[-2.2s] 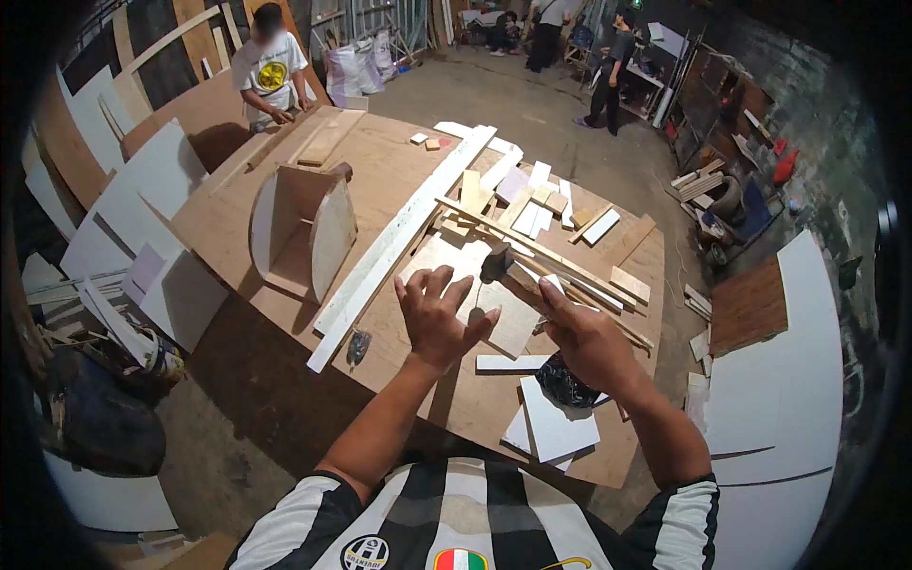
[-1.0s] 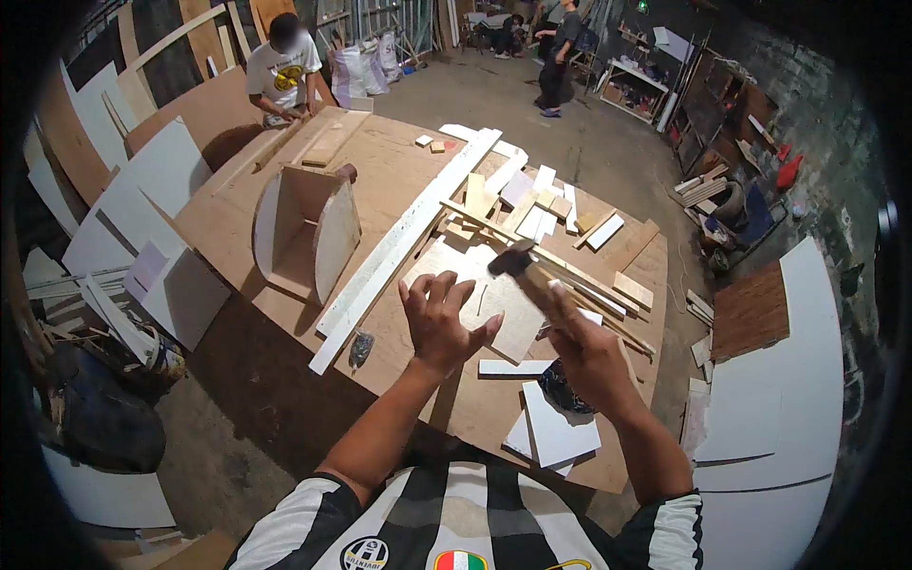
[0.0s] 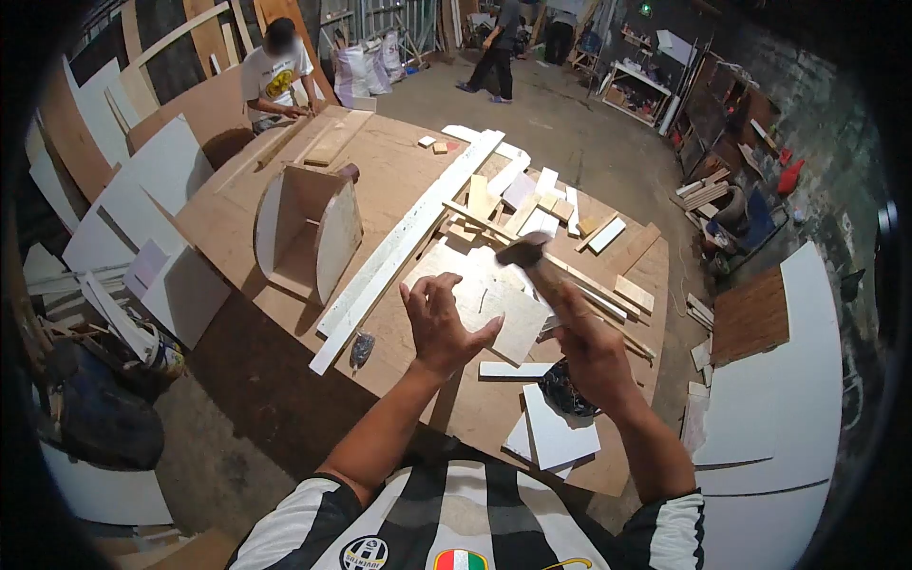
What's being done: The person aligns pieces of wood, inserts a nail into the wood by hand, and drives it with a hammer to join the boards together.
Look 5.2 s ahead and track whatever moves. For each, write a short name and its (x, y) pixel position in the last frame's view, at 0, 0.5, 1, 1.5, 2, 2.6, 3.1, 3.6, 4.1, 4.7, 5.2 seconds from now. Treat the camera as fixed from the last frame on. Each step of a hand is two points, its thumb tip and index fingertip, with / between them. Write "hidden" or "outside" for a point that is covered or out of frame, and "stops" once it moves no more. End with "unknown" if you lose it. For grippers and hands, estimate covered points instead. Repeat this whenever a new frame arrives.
hammer with wooden handle: (547, 282) (526, 301) (570, 263) (524, 303) (554, 271) (524, 302) (558, 286) (530, 289) (547, 282) (535, 289) (545, 291)
left hand: (499, 320)/(457, 280) (498, 322)/(461, 283) (506, 334)/(454, 279) stops
right hand: (559, 337)/(567, 283) (556, 341)/(545, 294) (580, 313)/(592, 258) (544, 344)/(539, 294) (568, 322)/(574, 267) (552, 343)/(544, 296) (552, 342)/(553, 293) (552, 334)/(548, 284) (556, 333)/(562, 282) (552, 333)/(554, 282) (562, 331)/(571, 281)

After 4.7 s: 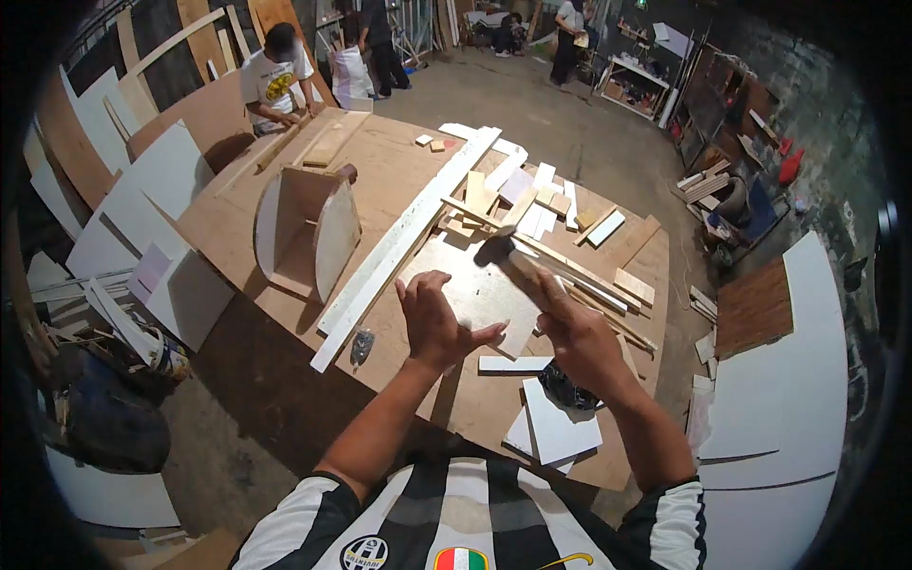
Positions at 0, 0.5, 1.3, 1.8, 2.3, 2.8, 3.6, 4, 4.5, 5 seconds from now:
hammer with wooden handle: (524, 278) (534, 279) (516, 297) (516, 299) (522, 301) (554, 353) (519, 389) (513, 387) (526, 384) (526, 384)
T-shaped assembly of nailed wooden boards: (473, 296) (474, 296) (476, 297) (474, 298) (476, 299) (475, 297) (441, 311) (440, 311) (429, 294) (419, 285)
left hand: (502, 325)/(447, 277) (503, 325)/(449, 276) (506, 327)/(452, 277) (505, 327)/(450, 278) (507, 330)/(454, 279) (476, 332)/(449, 299) (411, 283)/(383, 256) (410, 287)/(394, 260) (397, 281)/(407, 260) (406, 269)/(419, 253)
right hand: (543, 322)/(542, 271) (552, 319)/(559, 269) (543, 336)/(533, 287) (539, 337)/(533, 292) (546, 341)/(541, 296) (545, 379)/(557, 372) (515, 405)/(525, 399) (506, 404)/(519, 397) (458, 378)/(462, 336) (450, 365)/(457, 326)

